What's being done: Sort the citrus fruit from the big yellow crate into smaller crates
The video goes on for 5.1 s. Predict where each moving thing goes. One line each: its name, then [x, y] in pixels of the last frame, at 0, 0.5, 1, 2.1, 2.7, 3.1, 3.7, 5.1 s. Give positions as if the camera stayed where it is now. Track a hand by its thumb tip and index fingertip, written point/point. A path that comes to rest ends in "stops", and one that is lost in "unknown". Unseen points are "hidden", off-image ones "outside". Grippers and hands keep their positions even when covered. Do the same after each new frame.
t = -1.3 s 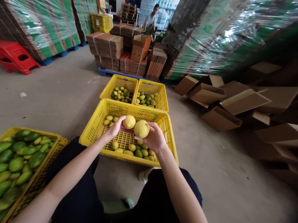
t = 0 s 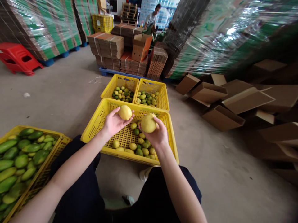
small yellow lemon: [125, 113] [123, 117] [121, 117] [125, 118] [123, 120] [123, 118] [126, 119] [128, 117]
large yellow lemon: [149, 123] [144, 125] [142, 123] [142, 123] [141, 124] [141, 124] [141, 126] [149, 118]
left hand: [122, 108]/[128, 109] [122, 109]/[127, 111] [120, 109]/[127, 111] [127, 111]/[129, 112] [121, 116]/[129, 114] [119, 114]/[129, 116] [122, 114]/[131, 118] [132, 123]/[128, 112]
right hand: [152, 117]/[149, 116] [146, 116]/[144, 118] [144, 114]/[141, 116] [145, 114]/[142, 116] [144, 118]/[140, 117] [143, 118]/[139, 119] [142, 120]/[138, 121] [142, 124]/[151, 112]

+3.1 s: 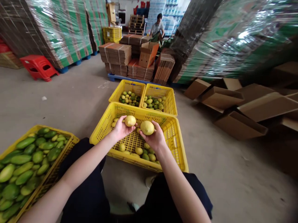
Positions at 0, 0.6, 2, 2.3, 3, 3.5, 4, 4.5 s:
small yellow lemon: [130, 121] [133, 122] [135, 120] [137, 122] [135, 124] [134, 118] [135, 119] [129, 120]
large yellow lemon: [147, 128] [148, 130] [156, 122] [151, 123] [147, 127] [148, 121] [150, 120] [150, 125]
left hand: [127, 117]/[136, 120] [129, 117]/[137, 122] [139, 126]/[135, 115] [141, 129]/[138, 116] [134, 116]/[137, 126] [136, 124]/[134, 113] [136, 126]/[132, 113] [132, 115]/[133, 117]
right hand: [150, 122]/[146, 122] [148, 123]/[144, 124] [149, 127]/[157, 116] [151, 127]/[151, 117] [148, 119]/[142, 126] [143, 127]/[153, 119] [145, 127]/[154, 118] [154, 119]/[149, 119]

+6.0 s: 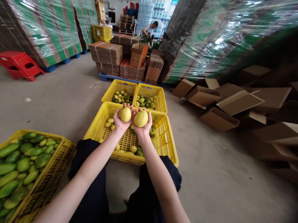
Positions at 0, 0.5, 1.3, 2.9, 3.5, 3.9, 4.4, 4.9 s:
small yellow lemon: [125, 115] [125, 113] [125, 107] hidden hidden hidden hidden hidden
large yellow lemon: [141, 119] [141, 118] [149, 126] hidden hidden hidden hidden hidden
round green citrus fruit: [136, 132] [136, 132] [136, 132] [136, 132] [135, 131] [143, 128] [155, 126] [156, 124]
yellow lemon with greenish patch: [117, 147] [117, 147] [117, 147] [117, 147] [117, 147] [117, 147] [117, 147] [121, 139]
left hand: [121, 108]/[125, 104] [121, 107]/[124, 103] [120, 104]/[123, 107] [120, 146]/[121, 146] [121, 147]/[120, 149] [121, 148]/[119, 152] [120, 150]/[122, 143] unknown
right hand: [148, 111]/[145, 110] [146, 113]/[144, 109] [154, 121]/[151, 116] [132, 136]/[132, 134] [135, 134]/[134, 131] [143, 125]/[142, 126] [159, 121]/[153, 125] [157, 118]/[152, 121]

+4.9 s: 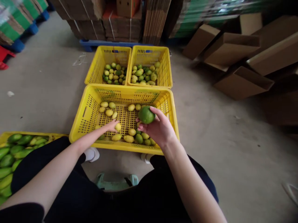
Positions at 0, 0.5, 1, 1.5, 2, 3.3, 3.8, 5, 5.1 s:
round green citrus fruit: [146, 115] [130, 120] [120, 116] [121, 116] [123, 128] [107, 120] [103, 107] [108, 120] [107, 120]
yellow lemon with greenish patch: [113, 127] [110, 117] [107, 111] [112, 107] [113, 115] [133, 114] [141, 109] [135, 117] [134, 117]
right hand: [148, 105]/[142, 110] [124, 118]/[130, 112] [115, 121]/[121, 106] [115, 119]/[124, 105] [123, 107]/[119, 120] [137, 104]/[113, 113] [124, 113]/[134, 102] [130, 103]/[123, 114] [131, 102]/[120, 115]

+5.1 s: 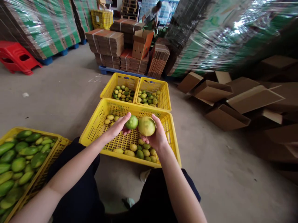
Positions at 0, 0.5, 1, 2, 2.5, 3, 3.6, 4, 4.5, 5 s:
round green citrus fruit: [132, 123] [133, 117] [134, 116] [123, 117] [124, 120] [125, 121] [123, 120] [123, 120] [124, 120] [121, 119]
yellow lemon with greenish patch: [147, 126] [149, 120] [149, 118] [144, 125] [146, 125] [145, 125] [144, 127] [145, 127] [144, 126] [143, 125]
left hand: [132, 111]/[135, 125] [136, 119]/[134, 110] [137, 123]/[136, 110] [123, 107]/[128, 111] [122, 112]/[128, 113] [123, 111]/[128, 112] [123, 111]/[127, 112] [124, 111]/[126, 112] [122, 112]/[127, 112] [120, 111]/[124, 110]
right hand: [150, 113]/[138, 122] [151, 113]/[148, 116] [143, 122]/[148, 112] [149, 117]/[145, 119] [152, 118]/[149, 118] [148, 119]/[146, 118] [147, 118]/[146, 119] [148, 119]/[145, 118] [148, 117]/[146, 118] [146, 117]/[142, 118]

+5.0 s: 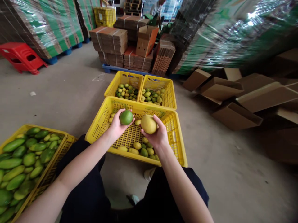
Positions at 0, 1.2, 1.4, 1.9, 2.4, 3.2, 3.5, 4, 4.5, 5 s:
round green citrus fruit: [126, 117] [127, 116] [126, 114] [135, 117] [136, 114] [136, 115] [136, 113] [136, 116] [126, 114] [129, 117]
left hand: [125, 110]/[129, 109] [125, 110]/[131, 111] [123, 109]/[130, 110] [134, 111]/[137, 114] [140, 118]/[135, 107] [136, 120]/[141, 111] [139, 121]/[136, 105] [133, 112]/[136, 114] [128, 107]/[130, 108] [128, 108]/[133, 109]
right hand: [152, 115]/[148, 116] [151, 117]/[145, 115] [152, 117]/[145, 116] [151, 115]/[143, 117] [148, 117]/[153, 112] [145, 122]/[147, 112] [145, 120]/[152, 110] [152, 114]/[145, 117] [155, 114]/[152, 116] [154, 118]/[152, 118]

